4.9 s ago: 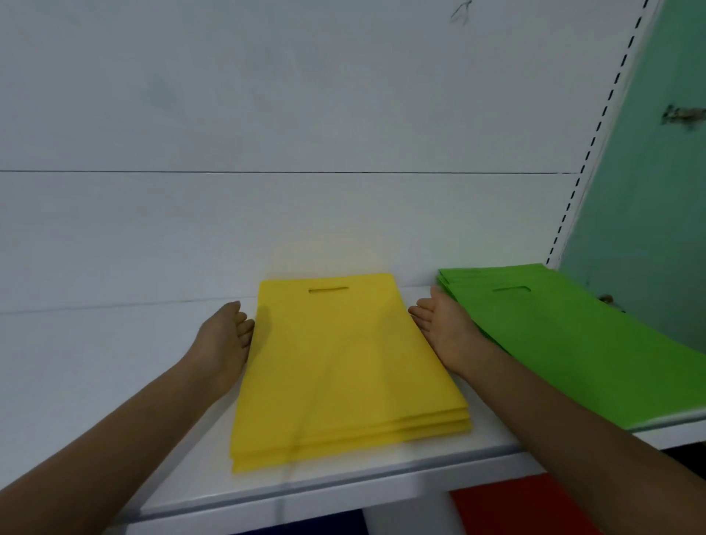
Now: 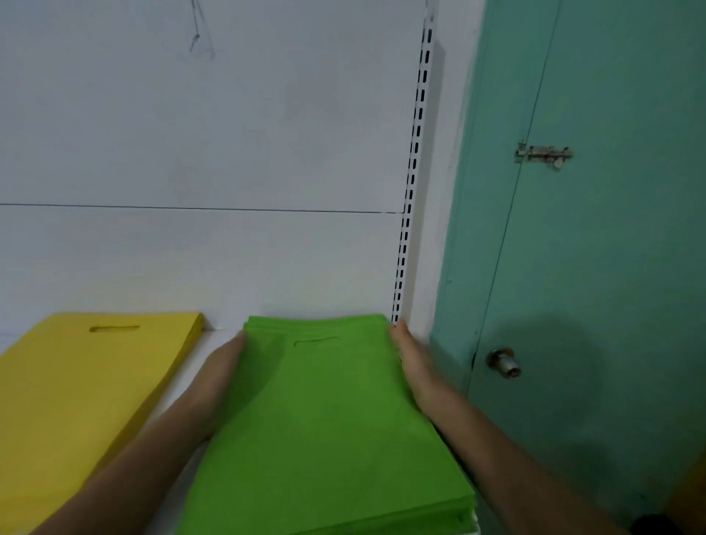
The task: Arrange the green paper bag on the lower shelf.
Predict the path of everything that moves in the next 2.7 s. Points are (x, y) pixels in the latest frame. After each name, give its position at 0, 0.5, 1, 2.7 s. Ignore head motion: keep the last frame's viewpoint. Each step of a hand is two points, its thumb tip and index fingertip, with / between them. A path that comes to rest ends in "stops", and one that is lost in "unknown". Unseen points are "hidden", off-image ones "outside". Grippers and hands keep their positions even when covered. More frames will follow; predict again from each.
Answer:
stack of green bags: (325, 410) (326, 409) (328, 408) (328, 391)
right hand: (400, 317)/(376, 334) (410, 318)/(381, 343) (420, 320)/(400, 333) (406, 324)/(380, 339)

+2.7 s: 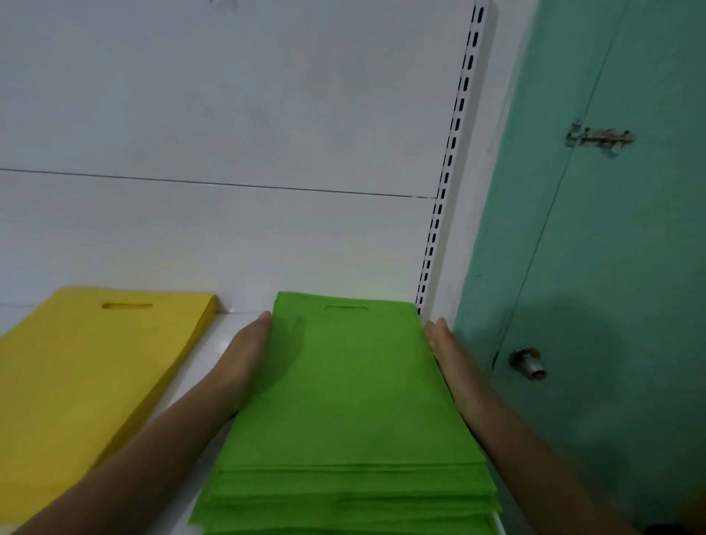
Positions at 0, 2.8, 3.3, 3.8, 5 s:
stack of green bags: (345, 386) (347, 389) (347, 389) (344, 397) (338, 412)
right hand: (433, 321)/(404, 335) (443, 325)/(425, 340) (446, 345)/(419, 363) (439, 372)/(420, 367) (322, 483)/(347, 444)

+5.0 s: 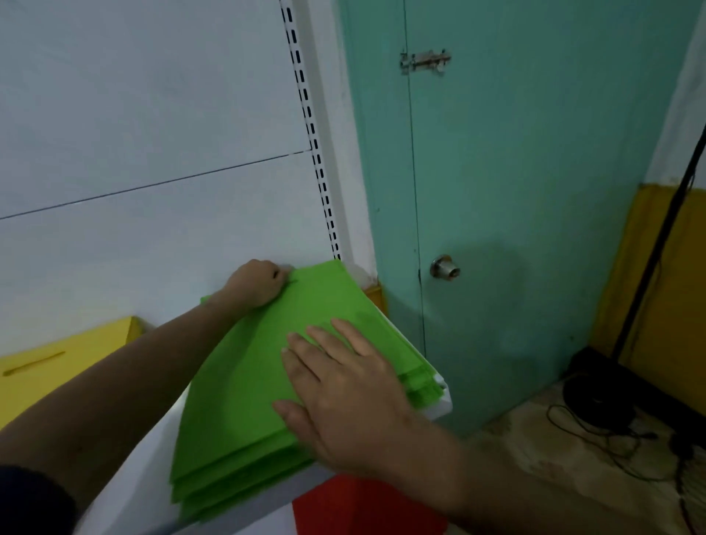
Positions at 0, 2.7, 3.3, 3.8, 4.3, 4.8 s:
stack of green bags: (292, 359) (302, 348) (304, 350) (298, 351) (298, 345) (299, 342)
left hand: (285, 268)/(274, 283) (178, 344)/(201, 345) (192, 348)/(205, 358) (227, 336)/(229, 343) (220, 341)/(231, 322) (230, 309)/(233, 305)
right hand: (282, 395)/(301, 368) (375, 281)/(354, 308) (379, 326)/(363, 308) (373, 331)/(354, 288) (371, 315)/(357, 285) (359, 282)/(358, 298)

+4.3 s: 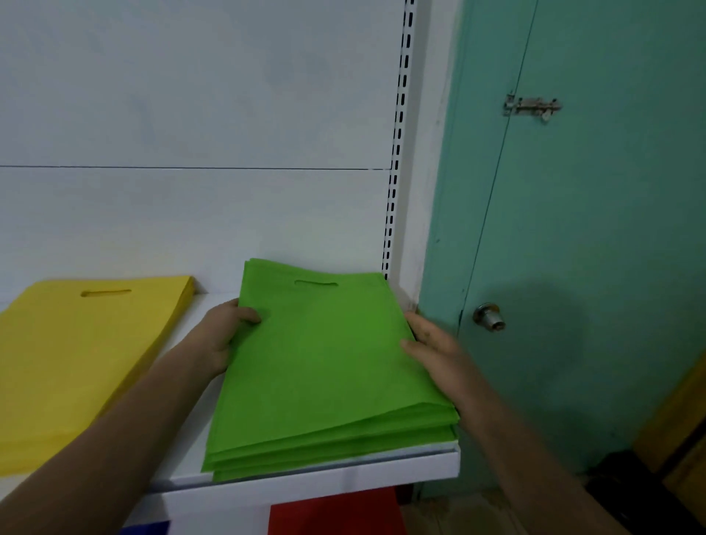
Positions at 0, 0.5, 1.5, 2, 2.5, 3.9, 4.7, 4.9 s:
stack of green bags: (324, 353) (326, 349) (325, 345) (320, 342) (323, 339) (318, 353) (322, 362) (314, 367)
left hand: (257, 325)/(270, 310) (274, 298)/(277, 294) (231, 293)/(235, 300) unknown
right hand: (402, 348)/(396, 314) (400, 312)/(394, 327) (394, 306)/(382, 307) (405, 307)/(390, 331) (404, 299)/(382, 316) (404, 292)/(383, 306) (391, 306)/(377, 304) (382, 323)/(381, 309)

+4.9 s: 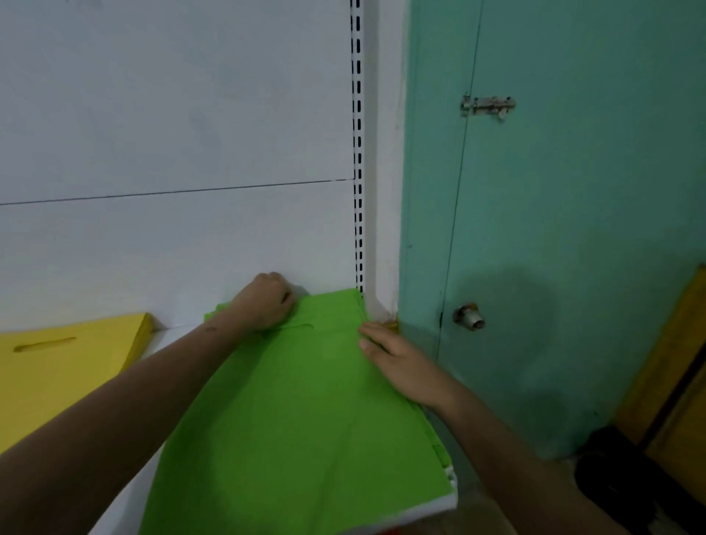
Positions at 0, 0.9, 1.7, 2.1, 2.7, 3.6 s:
left hand: (293, 289)/(281, 303) (300, 291)/(294, 299) (316, 289)/(296, 311) (271, 301)/(272, 314) (202, 357)/(207, 364) (233, 346)/(215, 326)
right hand: (360, 344)/(359, 328) (327, 440)/(327, 379) (316, 391)/(326, 346) (388, 345)/(377, 324) (360, 351)/(350, 334) (364, 350)/(359, 320)

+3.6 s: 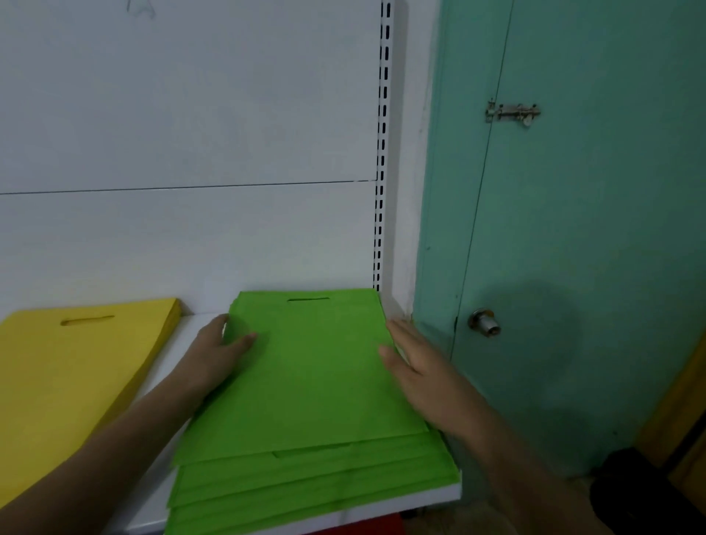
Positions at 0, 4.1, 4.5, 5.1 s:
stack of green bags: (310, 375) (305, 423) (300, 415) (287, 385)
right hand: (378, 342)/(375, 314) (292, 426)/(321, 461) (306, 501)/(314, 453) (351, 468)/(329, 439)

